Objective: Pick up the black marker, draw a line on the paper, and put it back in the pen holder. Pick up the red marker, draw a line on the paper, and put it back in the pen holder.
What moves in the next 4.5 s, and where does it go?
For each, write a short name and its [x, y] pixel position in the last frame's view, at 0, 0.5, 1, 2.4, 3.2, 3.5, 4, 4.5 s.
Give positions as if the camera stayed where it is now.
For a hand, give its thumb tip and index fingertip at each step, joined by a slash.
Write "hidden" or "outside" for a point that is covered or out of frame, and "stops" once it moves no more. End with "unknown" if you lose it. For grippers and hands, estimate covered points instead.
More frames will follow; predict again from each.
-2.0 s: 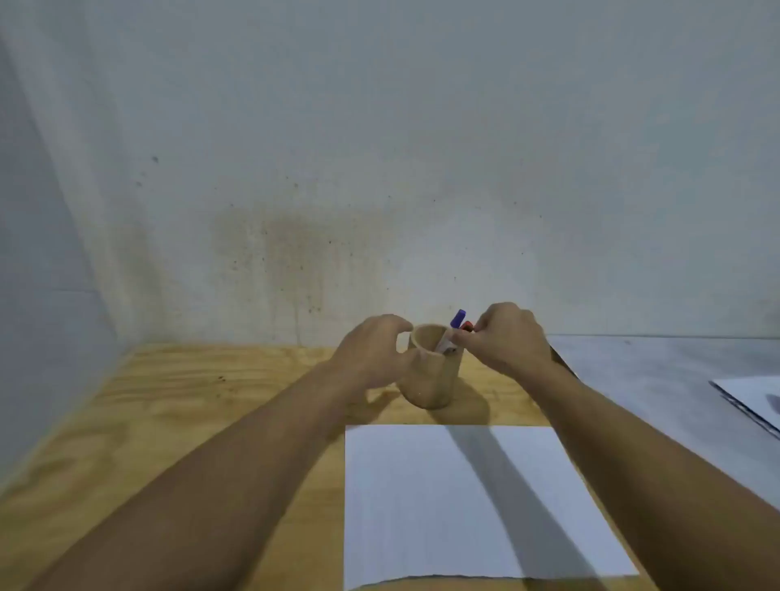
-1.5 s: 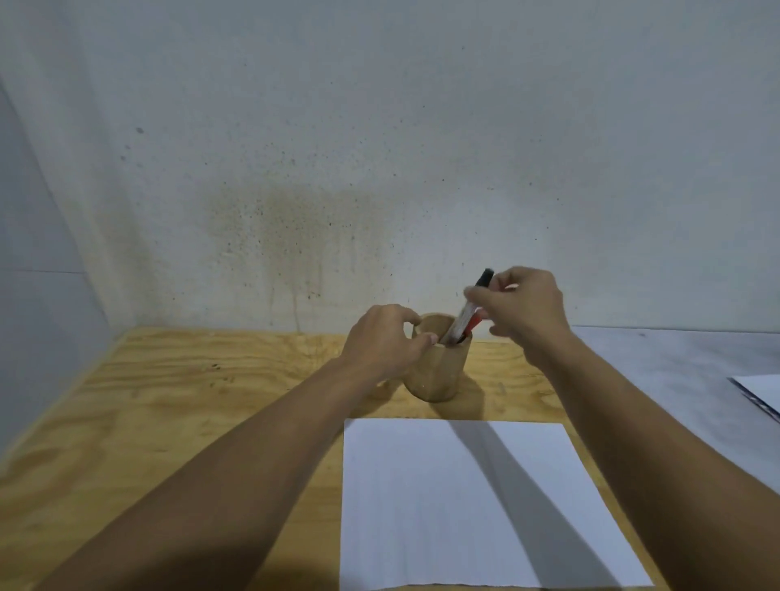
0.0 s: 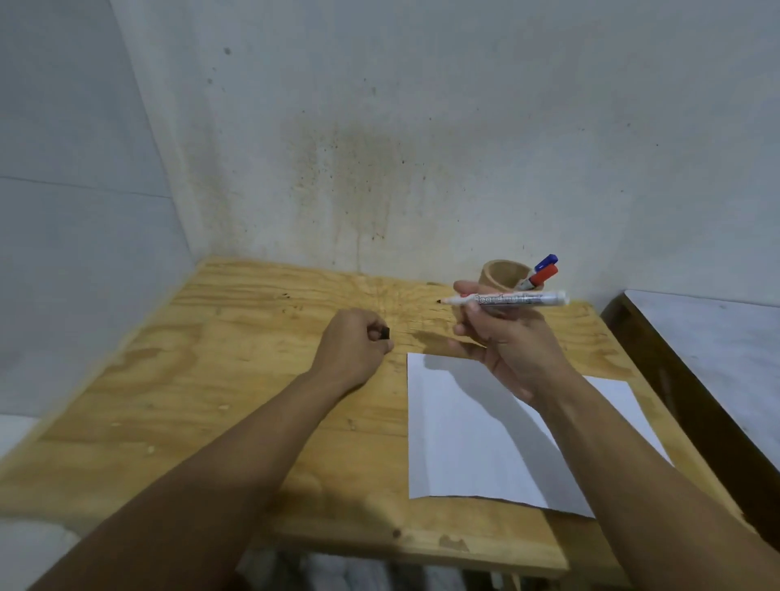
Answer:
black marker: [505, 299] [462, 325] [463, 329] [490, 300] [569, 256] [566, 227] [516, 266] [526, 268]
red marker: [534, 281] [534, 281] [534, 281] [534, 281] [534, 281] [534, 281] [534, 281] [544, 267]
black marker cap: [384, 333] [385, 332] [384, 332] [422, 307] [507, 283] [515, 267] [527, 244] [538, 255]
red marker cap: [544, 275] [544, 275] [544, 275] [544, 275] [544, 275] [544, 275] [544, 275] [564, 251]
left hand: [393, 343]/[386, 332] [422, 389]/[416, 358] [421, 385]/[413, 357] [414, 312]/[418, 305] [499, 291]/[497, 286] [493, 297]/[506, 276] [468, 303]/[497, 275] [467, 307]/[499, 274]
right hand: [463, 306]/[453, 290] [419, 348]/[425, 349] [418, 348]/[424, 348] [461, 300]/[465, 300] [536, 257]/[519, 271] [587, 198]/[596, 233] [524, 243]/[557, 231] [548, 259]/[560, 256]

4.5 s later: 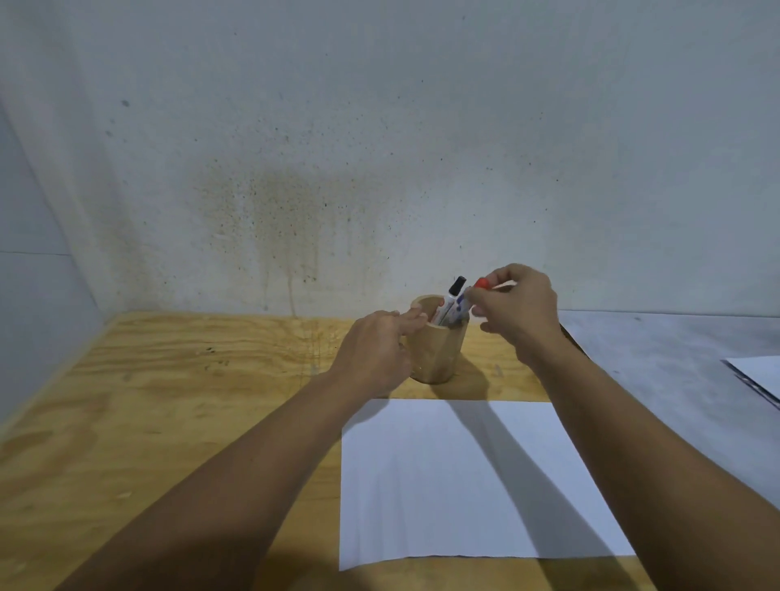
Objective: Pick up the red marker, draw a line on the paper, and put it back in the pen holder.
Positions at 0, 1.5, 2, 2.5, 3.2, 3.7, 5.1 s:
red marker: [467, 301] [432, 326] [400, 367] [400, 374] [400, 375] [422, 350] [468, 254]
red marker cap: [481, 285] [310, 377] [308, 377] [310, 377] [311, 376] [311, 373] hidden
left hand: [396, 347]/[425, 311] [317, 390]/[313, 380] [357, 437]/[345, 410] [356, 429]/[346, 402] [356, 431]/[347, 403] [317, 383]/[324, 375] [424, 348]/[428, 321]
right hand: [467, 294]/[478, 290] [385, 369]/[379, 339] [356, 391]/[362, 385] [360, 397]/[367, 394] [361, 402]/[367, 399] [383, 355]/[386, 352] [504, 245]/[490, 255]

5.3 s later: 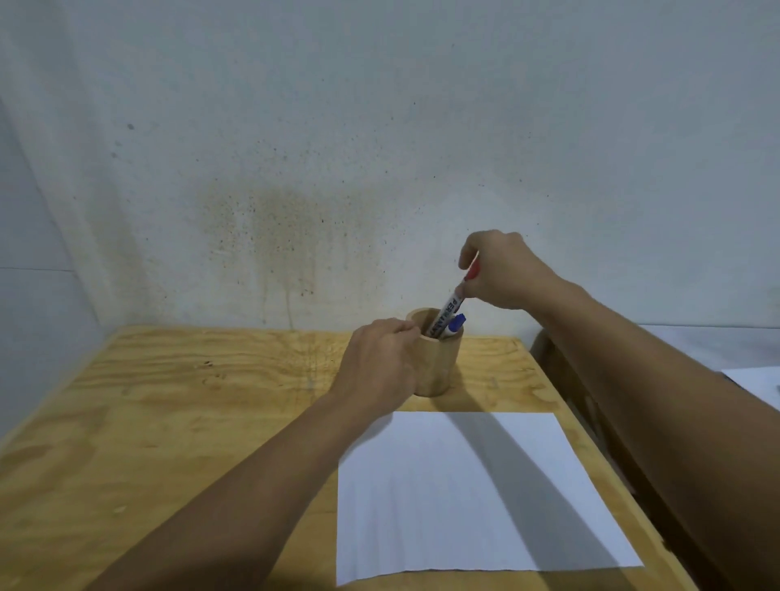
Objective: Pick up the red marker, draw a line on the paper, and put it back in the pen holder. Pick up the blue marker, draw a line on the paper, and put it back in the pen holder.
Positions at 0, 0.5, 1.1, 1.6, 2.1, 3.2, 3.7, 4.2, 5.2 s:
red marker: [452, 302] [430, 310] stops
blue marker: [452, 327] [457, 319] [495, 280] [421, 332] [409, 367] [400, 388] [401, 388] [407, 386] [415, 349]
red marker cap: [473, 269] [434, 297] stops
blue marker cap: [457, 322] [464, 314] [471, 221] [364, 297] [301, 375] [297, 395] [298, 394] [298, 394] [351, 364]
left hand: [404, 369]/[417, 339] [402, 359]/[425, 321] [408, 354]/[417, 314] [367, 302]/[373, 290] [311, 381]/[309, 380] [355, 452]/[344, 423] [356, 453]/[343, 425] [355, 453]/[343, 424] [344, 373]/[347, 363]
right hand: [457, 290]/[462, 270] [439, 322]/[462, 318] [472, 236]/[481, 216] [402, 311]/[403, 315] [398, 363]/[368, 342] [363, 408]/[366, 403] [363, 407]/[366, 405] [369, 404]/[372, 405] [379, 355]/[385, 353]

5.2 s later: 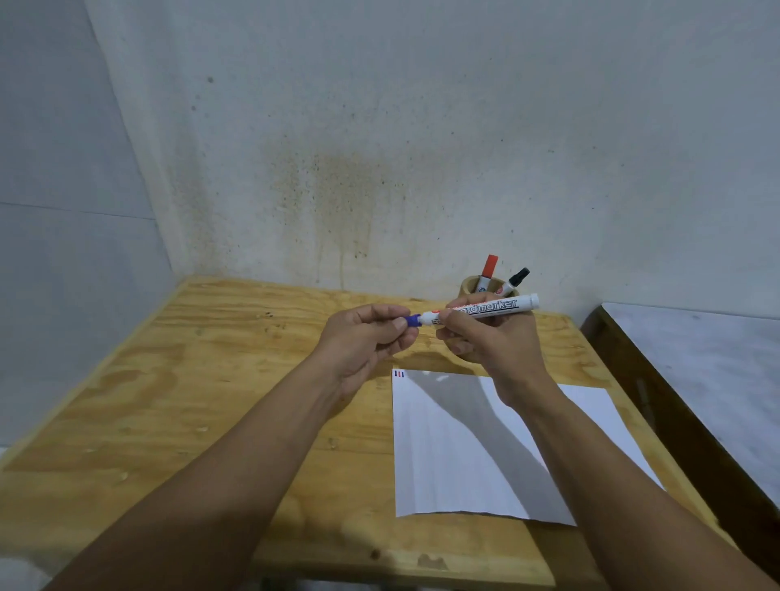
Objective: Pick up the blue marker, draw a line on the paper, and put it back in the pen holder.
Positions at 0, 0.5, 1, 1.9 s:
blue marker: [475, 311] [513, 282] [541, 262] [505, 286]
blue marker cap: [412, 320] [452, 302] [596, 241] [513, 271]
left hand: [404, 329]/[408, 319] [447, 307]/[436, 299] [454, 321]/[480, 280] [443, 332]/[476, 289]
right hand: [441, 313]/[447, 312] [472, 283]/[464, 294] [558, 237]/[561, 246] [522, 273]/[521, 275]

